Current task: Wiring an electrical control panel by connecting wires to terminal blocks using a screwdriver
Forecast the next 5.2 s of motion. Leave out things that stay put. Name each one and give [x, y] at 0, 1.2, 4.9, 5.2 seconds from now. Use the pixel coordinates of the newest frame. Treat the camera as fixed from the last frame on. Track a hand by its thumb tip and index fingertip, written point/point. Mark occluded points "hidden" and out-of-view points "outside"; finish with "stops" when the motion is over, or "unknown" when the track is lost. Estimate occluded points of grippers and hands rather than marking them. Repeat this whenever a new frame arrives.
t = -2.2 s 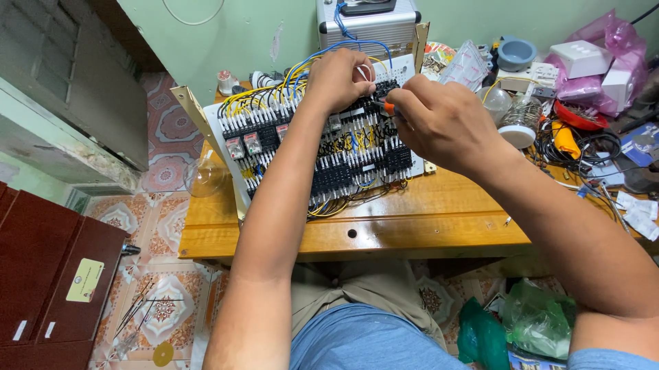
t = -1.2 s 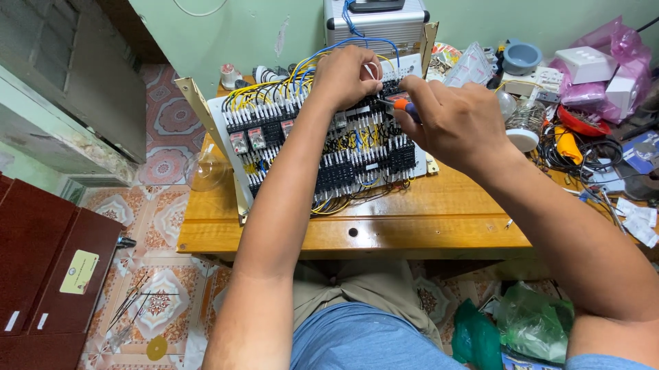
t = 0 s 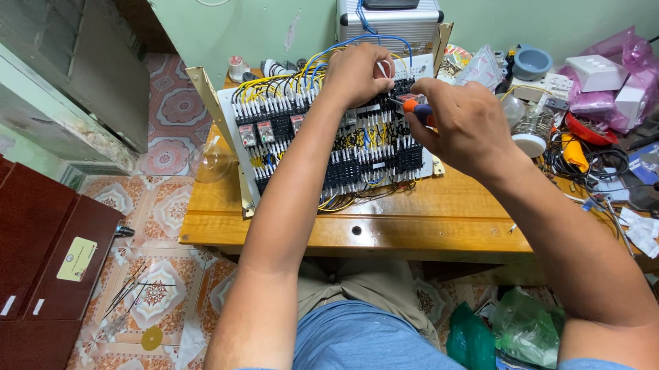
short red jumper wire: [387, 65] [367, 50] hidden hidden
left hand: [393, 86]/[390, 79] [343, 71]/[367, 68] [375, 77]/[373, 63] [375, 77]/[372, 63]
right hand: [409, 109]/[419, 93] [415, 116]/[424, 114] unknown

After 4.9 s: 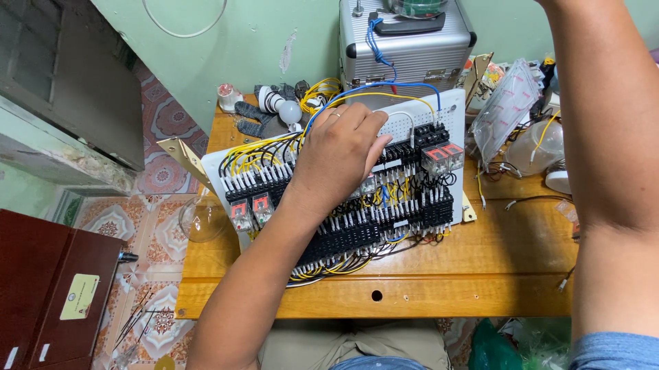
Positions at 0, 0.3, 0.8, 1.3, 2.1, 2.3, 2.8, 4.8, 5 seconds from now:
orange and blue screwdriver: hidden hidden hidden [654, 61] [634, 267] [593, 234] [498, 181] hidden [460, 181]
short red jumper wire: hidden hidden hidden hidden [348, 132] [347, 131] hidden [363, 142] [403, 172]
left hand: [387, 137]/[382, 119] [386, 137]/[382, 119] [385, 138]/[381, 119] [385, 139]/[382, 119] [370, 132]/[372, 120] [372, 132]/[372, 118] [375, 136]/[374, 120] [360, 140]/[359, 143] [400, 170]/[401, 163]

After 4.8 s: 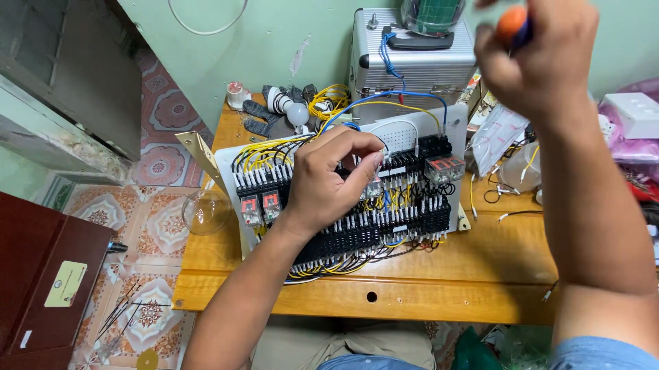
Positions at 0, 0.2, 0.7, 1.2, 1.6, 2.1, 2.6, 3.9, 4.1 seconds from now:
orange and blue screwdriver: hidden [471, 198] [497, 234] [477, 233] [452, 249] [450, 242] [452, 241] [466, 240] [466, 242]
short red jumper wire: [384, 155] [422, 187] [450, 230] [427, 234] [425, 228] [428, 221] [424, 217] [423, 202] [420, 202]
left hand: [380, 153]/[380, 155] [418, 184]/[420, 177] [443, 230]/[449, 223] [415, 240]/[418, 225] [414, 239]/[414, 227] [422, 242]/[416, 225] [417, 238]/[413, 234] [419, 231]/[418, 225] [419, 232]/[418, 226]

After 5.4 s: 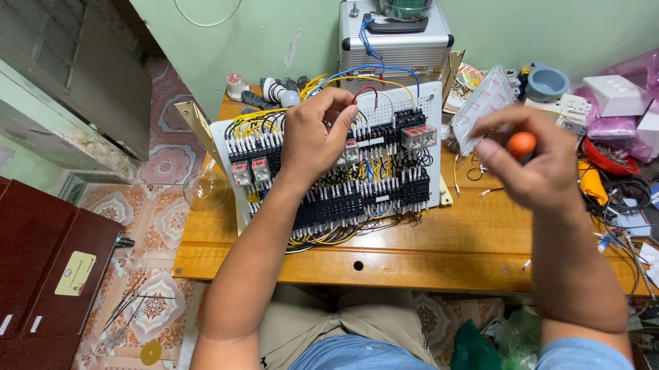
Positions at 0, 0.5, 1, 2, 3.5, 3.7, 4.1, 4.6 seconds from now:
orange and blue screwdriver: hidden hidden hidden hidden hidden hidden [562, 132] [496, 224]
short red jumper wire: [367, 88] [359, 90] [362, 88] [361, 90] [360, 91] [360, 93] [359, 100] [357, 107]
left hand: [353, 108]/[353, 108] [347, 110]/[350, 110] [348, 108]/[352, 106] [344, 107]/[348, 106] [344, 106]/[347, 104] [342, 107]/[345, 106] [342, 115]/[341, 113] [344, 115]/[344, 113]

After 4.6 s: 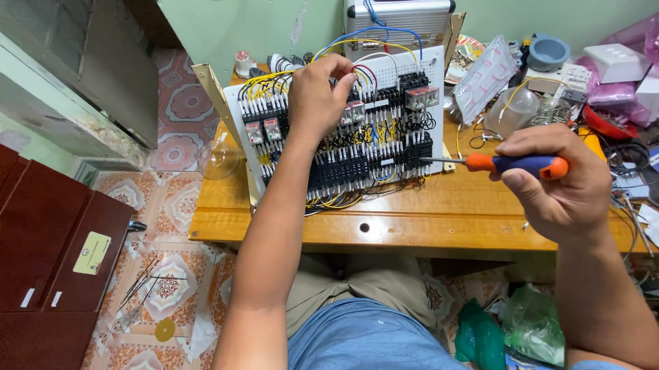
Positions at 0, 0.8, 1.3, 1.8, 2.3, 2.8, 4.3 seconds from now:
orange and blue screwdriver: [499, 163] [394, 105] [372, 105] [376, 103] [375, 105] [376, 104] [362, 101]
right hand: [509, 171]/[511, 151] [390, 115]/[399, 101] [377, 117]/[374, 116] [386, 113]/[380, 115] [386, 120]/[380, 120] [388, 118]/[381, 117] [377, 112]/[379, 105]

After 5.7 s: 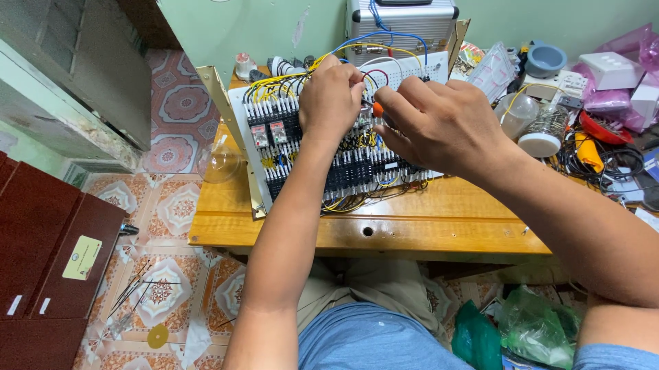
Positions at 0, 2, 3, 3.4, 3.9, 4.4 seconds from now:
orange and blue screwdriver: [378, 109] outside [477, 236] [481, 234] [482, 235] [492, 222]
short red jumper wire: [379, 70] [381, 72] [391, 92] hidden hidden hidden
left hand: [362, 84]/[360, 86] [371, 91]/[365, 77] [392, 86]/[391, 86] [376, 87]/[388, 94] [376, 88]/[384, 95] [373, 91]/[383, 99]
right hand: [378, 121]/[390, 103] outside [467, 219]/[465, 213] [468, 218]/[467, 212] [470, 218]/[469, 212] [491, 200]/[476, 202]

